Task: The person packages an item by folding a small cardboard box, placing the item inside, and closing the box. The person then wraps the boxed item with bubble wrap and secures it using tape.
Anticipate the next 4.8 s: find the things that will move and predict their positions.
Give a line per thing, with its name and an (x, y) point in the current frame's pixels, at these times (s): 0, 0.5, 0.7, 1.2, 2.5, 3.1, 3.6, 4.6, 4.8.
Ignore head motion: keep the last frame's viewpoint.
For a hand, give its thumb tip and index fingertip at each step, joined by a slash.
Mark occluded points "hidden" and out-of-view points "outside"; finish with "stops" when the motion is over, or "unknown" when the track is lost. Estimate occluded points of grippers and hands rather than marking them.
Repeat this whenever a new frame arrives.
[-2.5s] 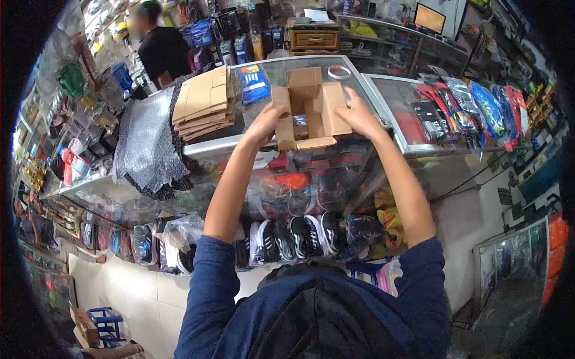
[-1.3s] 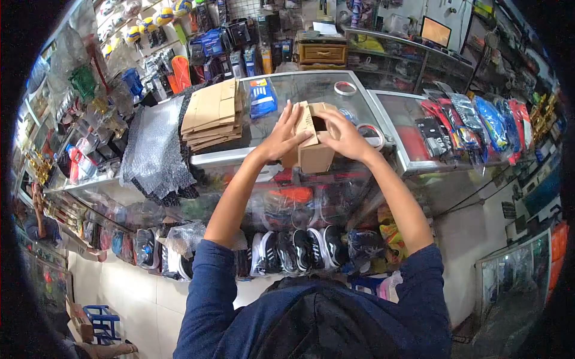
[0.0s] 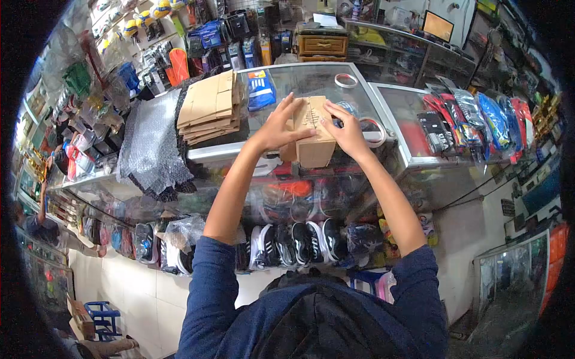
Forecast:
small cardboard box: (314, 133) (315, 134) (314, 137) (316, 132) (315, 134) (315, 132) (315, 132) (304, 101) (302, 115)
right hand: (324, 121)/(326, 105) (324, 118)/(322, 109) (318, 128)/(316, 121) (324, 110)/(326, 108) (318, 127)/(324, 122) (309, 126)/(330, 105) (311, 127)/(328, 108) (320, 128)/(327, 103) (331, 138)/(327, 120)

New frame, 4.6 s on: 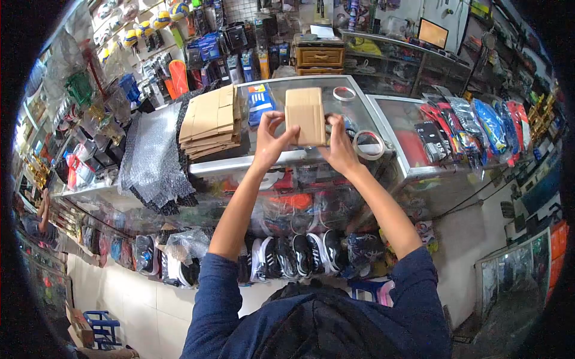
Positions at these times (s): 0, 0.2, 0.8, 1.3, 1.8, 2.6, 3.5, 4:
small cardboard box: (305, 117) (303, 131) (310, 135) (310, 132) (310, 133) (309, 135) (333, 114) (335, 114)
left hand: (295, 127)/(282, 118) (300, 152)/(282, 128) (285, 135)/(272, 114) (308, 152)/(299, 123) (309, 155)/(299, 123) (308, 155)/(297, 121) (334, 128)/(318, 102) (268, 120)/(262, 96)
right hand: (320, 143)/(327, 119) (332, 152)/(327, 135) (321, 136)/(325, 116) (314, 147)/(322, 115) (336, 128)/(337, 125) (313, 115)/(313, 105) (341, 124)/(348, 110) (285, 129)/(283, 120)

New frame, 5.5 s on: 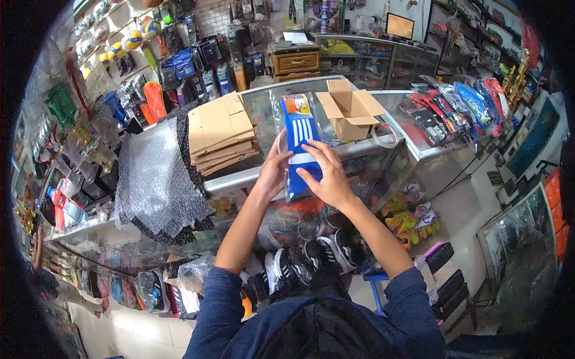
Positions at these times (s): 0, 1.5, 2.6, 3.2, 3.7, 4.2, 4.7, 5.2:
blue socks in plastic packet: (301, 144) (305, 155) (308, 157) (303, 145) (305, 135) (311, 139) (323, 105) (360, 86)
left hand: (290, 150)/(288, 129) (294, 160)/(292, 150) (295, 175)/(298, 154) (297, 135)/(290, 138) (290, 134)/(280, 118) (300, 146)/(298, 119) (312, 118)/(307, 115) (327, 103)/(312, 99)
right hand: (300, 171)/(306, 148) (313, 159)/(320, 135) (319, 173)/(315, 150) (309, 158)/(307, 142) (310, 148)/(307, 126) (313, 141)/(314, 131) (328, 117)/(342, 102) (358, 81)/(366, 68)

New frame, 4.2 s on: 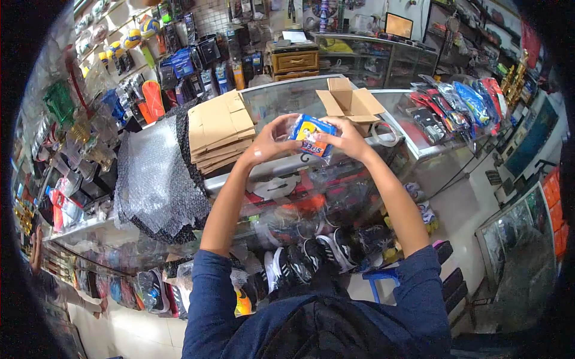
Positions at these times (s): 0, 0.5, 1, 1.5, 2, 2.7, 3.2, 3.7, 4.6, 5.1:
small cardboard box: (351, 105) (351, 105) (351, 105) (349, 112) (352, 118) (359, 115) (360, 118) (364, 119) (361, 119) (360, 122)
blue socks in plastic packet: (313, 136) (326, 101) (362, 83) (347, 108) (350, 116) (370, 106) (370, 106) (370, 106) hidden hidden
left hand: (301, 144)/(299, 117) (313, 116)/(308, 113) (328, 101)/(313, 97) (326, 110)/(332, 114) (327, 118)/(329, 122) (330, 120)/(333, 124) (347, 125)/(334, 119) (346, 122)/(338, 106) (346, 125)/(340, 106) (356, 118)/(350, 102)
right hand: (315, 139)/(315, 129) (330, 115)/(344, 100) (358, 80)/(366, 67) (334, 106)/(341, 101) (345, 115)/(345, 115) (356, 122)/(351, 113) (354, 126)/(354, 93) (372, 107)/(368, 98) (359, 119)/(359, 109) (359, 119)/(359, 109)

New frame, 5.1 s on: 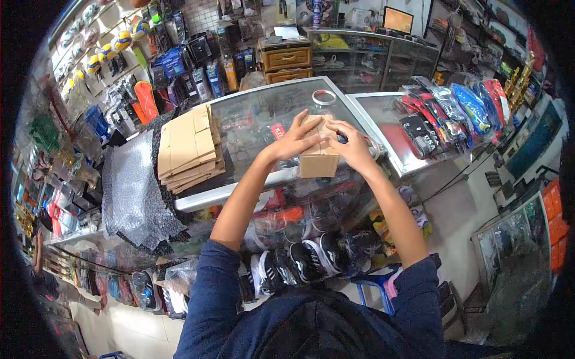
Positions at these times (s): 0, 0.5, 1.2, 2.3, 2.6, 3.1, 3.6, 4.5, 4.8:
small cardboard box: (319, 149) (319, 155) (320, 151) (320, 148) (320, 147) (322, 151) (328, 110) (330, 118) (330, 118)
left hand: (322, 138)/(320, 117) (317, 146)/(317, 119) (326, 153)/(312, 116) (328, 154)/(309, 115) (327, 152)/(311, 115) (320, 139)/(310, 124) (317, 98)/(299, 92) (324, 136)/(319, 113) (264, 175)/(258, 144)
right hand: (328, 138)/(329, 125) (311, 140)/(310, 137) (317, 119)/(321, 123) (320, 125)/(337, 111) (313, 125)/(326, 117) (320, 132)/(332, 118) (335, 94)/(342, 93) (334, 124)/(334, 107) (276, 165)/(271, 142)

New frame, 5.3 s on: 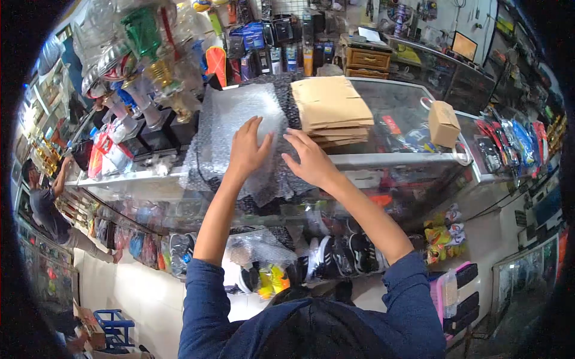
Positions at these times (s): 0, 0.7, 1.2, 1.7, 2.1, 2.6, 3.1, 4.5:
clear bubble wrap sheet: (244, 139) (251, 138) (276, 122) (390, 118) (411, 139) (410, 117) (401, 123) (414, 118)
left hand: (270, 135)/(262, 117) (237, 125)/(237, 118) (258, 120)/(239, 98) (381, 113)/(362, 94) (409, 125)/(394, 113) (408, 126)/(400, 101) (387, 122)/(373, 100) (451, 139)/(443, 121)
right hand: (286, 156)/(287, 136) (269, 100)/(277, 103) (295, 86)/(287, 65) (418, 85)/(416, 62) (420, 97)/(421, 87) (425, 83)/(421, 68) (417, 150)/(411, 139) (457, 118)/(458, 120)

